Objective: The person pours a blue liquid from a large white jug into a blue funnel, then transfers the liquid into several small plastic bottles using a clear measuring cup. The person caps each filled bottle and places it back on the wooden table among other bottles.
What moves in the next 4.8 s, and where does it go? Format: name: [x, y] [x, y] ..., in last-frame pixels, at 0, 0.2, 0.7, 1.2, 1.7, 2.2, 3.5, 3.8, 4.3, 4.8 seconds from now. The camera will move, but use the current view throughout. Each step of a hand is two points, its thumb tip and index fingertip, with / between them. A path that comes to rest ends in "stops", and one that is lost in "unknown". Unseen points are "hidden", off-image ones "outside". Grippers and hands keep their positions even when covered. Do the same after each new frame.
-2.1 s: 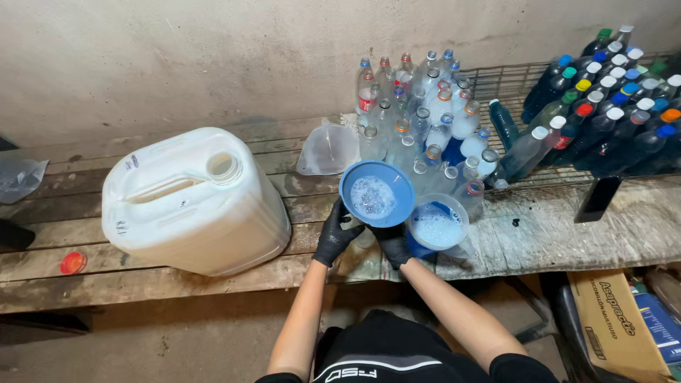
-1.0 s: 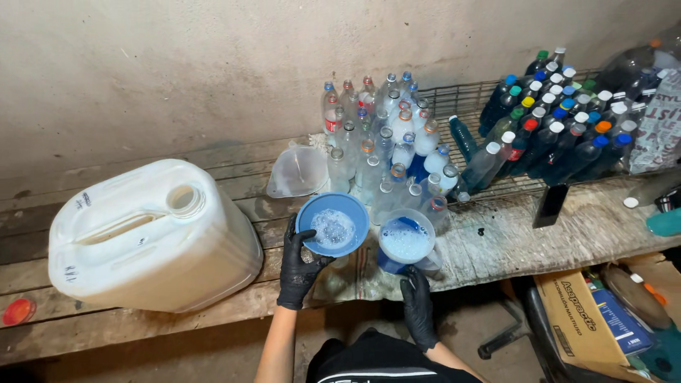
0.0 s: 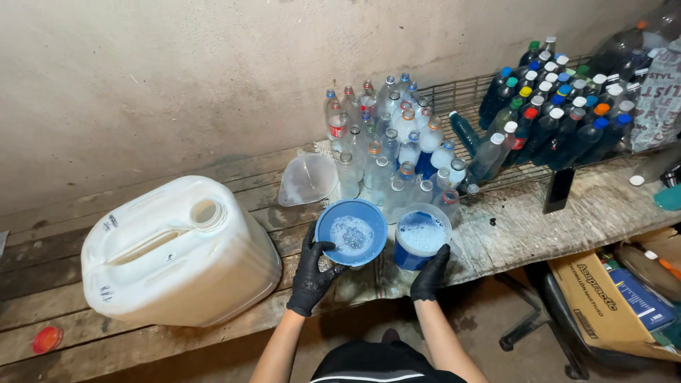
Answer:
clear measuring cup: [421, 236] [422, 235] [423, 232] [424, 234] [429, 238] [420, 222] [391, 217] [387, 218] [382, 224] [376, 232]
right hand: [446, 239]/[449, 239] [448, 228]/[449, 235] [452, 221]/[453, 229] [449, 226]/[451, 224] [462, 230]/[451, 222] [455, 199]/[452, 210] [419, 186]/[427, 174] [420, 188]/[427, 173] [409, 189]/[426, 177] [409, 186]/[423, 184]

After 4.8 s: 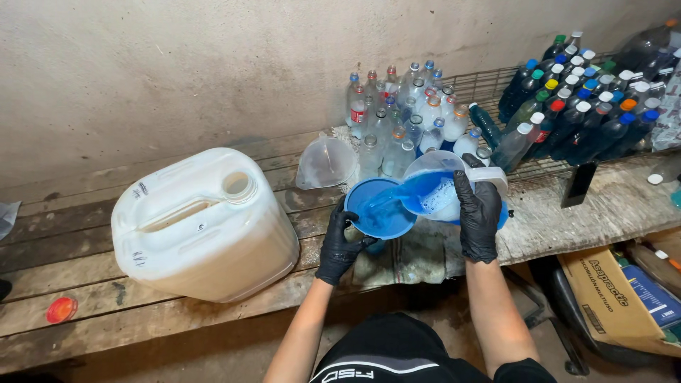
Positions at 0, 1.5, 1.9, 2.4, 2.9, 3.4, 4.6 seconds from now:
blue plastic funnel: [380, 209] [380, 209] [381, 211] [392, 221] [459, 215] [434, 225] [429, 229]
clear measuring cup: [442, 188] [439, 224] [439, 228] [455, 226] stops
clear plastic bottle with orange neck ring: [373, 245] [377, 246] [376, 239] [373, 231] [371, 222] [416, 148] [446, 154]
left hand: [380, 236]/[357, 216] [380, 238]/[338, 200] [392, 236]/[378, 213] [390, 233]/[379, 222] [382, 210]/[368, 193] [427, 140]/[410, 116] [451, 153]/[448, 139]
right hand: [450, 159]/[461, 160] [466, 200]/[455, 208] [461, 219]/[453, 218] [405, 254]/[408, 229] [461, 251]/[464, 238] [436, 256]/[442, 242] [479, 247]/[482, 224]

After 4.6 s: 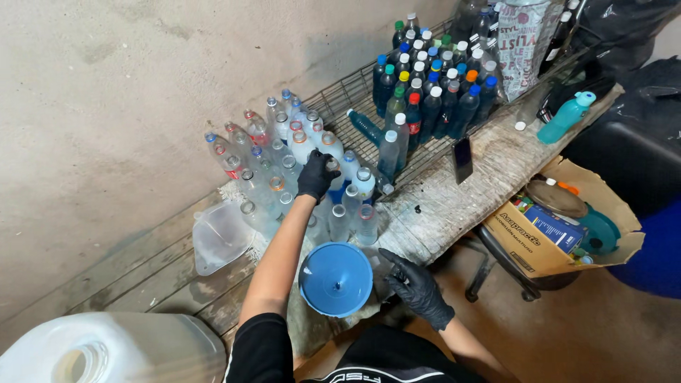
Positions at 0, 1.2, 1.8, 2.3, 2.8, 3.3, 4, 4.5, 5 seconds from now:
blue plastic funnel: [335, 279] [338, 277] [339, 273] [344, 254] [336, 240] [280, 287] [276, 297] [265, 312] [263, 311]
clear measuring cup: [312, 337] [312, 337] [312, 337] [312, 337] [312, 337] [312, 337] [312, 337] [312, 337] [316, 319]
clear plastic bottle with orange neck ring: [334, 179] hidden hidden [329, 191] stops
clear plastic bottle: [352, 201] [347, 203] [347, 199] [242, 220] [194, 324] [277, 340] outside hidden hidden
left hand: [341, 173]/[333, 160] [358, 200]/[357, 183] [349, 180]/[347, 172] [267, 180]/[254, 167] [219, 284]/[194, 269] [286, 318]/[271, 305] [286, 336]/[210, 323] [283, 350]/[240, 334] [283, 350]/[239, 337]
right hand: [388, 277]/[383, 251] [375, 287]/[368, 261] [366, 295]/[360, 279] [372, 281]/[370, 274] [354, 265]/[363, 260] [310, 305]/[311, 298] [306, 320]/[299, 308] [331, 299]/[327, 279] [351, 276]/[355, 259]

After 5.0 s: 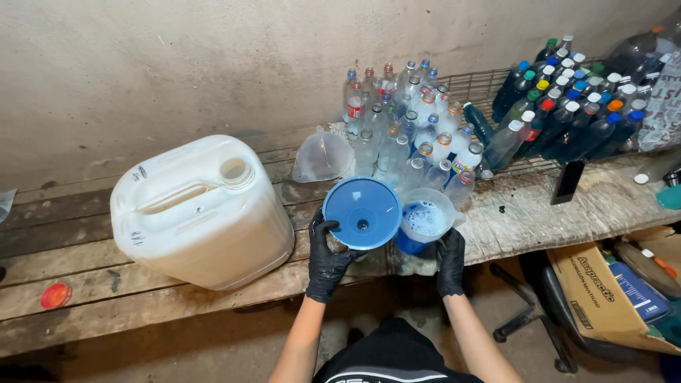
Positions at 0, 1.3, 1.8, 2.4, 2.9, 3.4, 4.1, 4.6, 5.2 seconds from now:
clear measuring cup: [425, 219] [455, 208] [432, 181] [428, 176] [426, 177] [428, 173] [429, 170] [421, 169] [413, 172]
right hand: [437, 225]/[442, 216] [496, 194]/[481, 187] [446, 153]/[450, 149] [445, 147]/[447, 146] [447, 149]/[447, 148] [450, 146]/[448, 147] [458, 147]/[454, 150] [452, 146]/[447, 150] [450, 151]/[444, 156]

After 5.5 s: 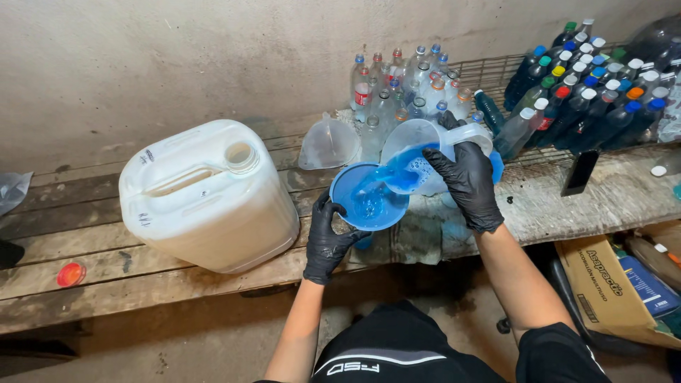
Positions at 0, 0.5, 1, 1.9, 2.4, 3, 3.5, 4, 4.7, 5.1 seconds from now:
blue plastic funnel: [368, 197] [367, 197] [367, 196] [363, 196] [371, 198] [377, 196] [379, 198] [384, 200] [425, 201] [424, 203]
clear measuring cup: [420, 157] [419, 157] [421, 158] [432, 203] [423, 210] [419, 227] stops
clear plastic bottle: [363, 242] [363, 244] [365, 246] [351, 229] [363, 221] [378, 208] [378, 206] [380, 225] [390, 211] [411, 175]
left hand: [373, 227]/[344, 213] [372, 227]/[344, 213] [372, 227]/[343, 214] [367, 228]/[338, 216] [372, 229]/[345, 214] [376, 228]/[351, 211] [374, 234]/[341, 190] [381, 228]/[372, 209] [378, 230]/[373, 212] [373, 208]/[363, 191]
right hand: [460, 136]/[453, 143] [462, 139]/[453, 146] [467, 147]/[456, 154] [453, 179]/[442, 185] [445, 180]/[435, 188] [456, 213]/[454, 212] [396, 227]/[395, 211] [400, 227]/[403, 217] [430, 222]/[434, 215] [440, 234]/[446, 212]

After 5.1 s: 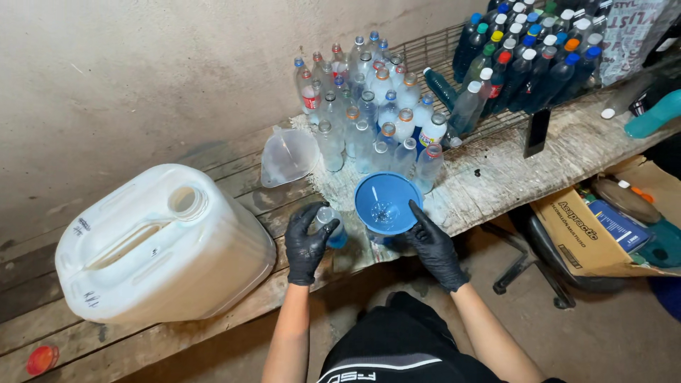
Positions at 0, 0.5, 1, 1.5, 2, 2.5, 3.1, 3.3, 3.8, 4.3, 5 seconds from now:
clear plastic bottle: [332, 227] [375, 144] [448, 85] [437, 103] [421, 130] [414, 142] [418, 126] stops
clear plastic bottle with red neck ring: [428, 167] [428, 167] [428, 167] [428, 167] [428, 167] [428, 167] [428, 167] [428, 167] [440, 170] [426, 126] [321, 210]
left hand: [337, 221]/[323, 205] [372, 139]/[358, 118] [439, 87]/[431, 63] [429, 95]/[418, 82] [413, 130]/[410, 117] [402, 147]/[405, 132] [421, 139]/[424, 122] [423, 167]/[427, 148] [439, 167]/[445, 149] [420, 130]/[411, 100] [322, 217]/[307, 199]
right hand: [409, 231]/[411, 208] [432, 215]/[438, 191] [452, 199]/[455, 179] [465, 196]/[467, 178] [466, 201]/[468, 182] [464, 204]/[466, 185] [460, 207]/[460, 189] [458, 207]/[459, 190] [444, 215]/[440, 201] [427, 227]/[429, 190] [411, 226]/[409, 213]

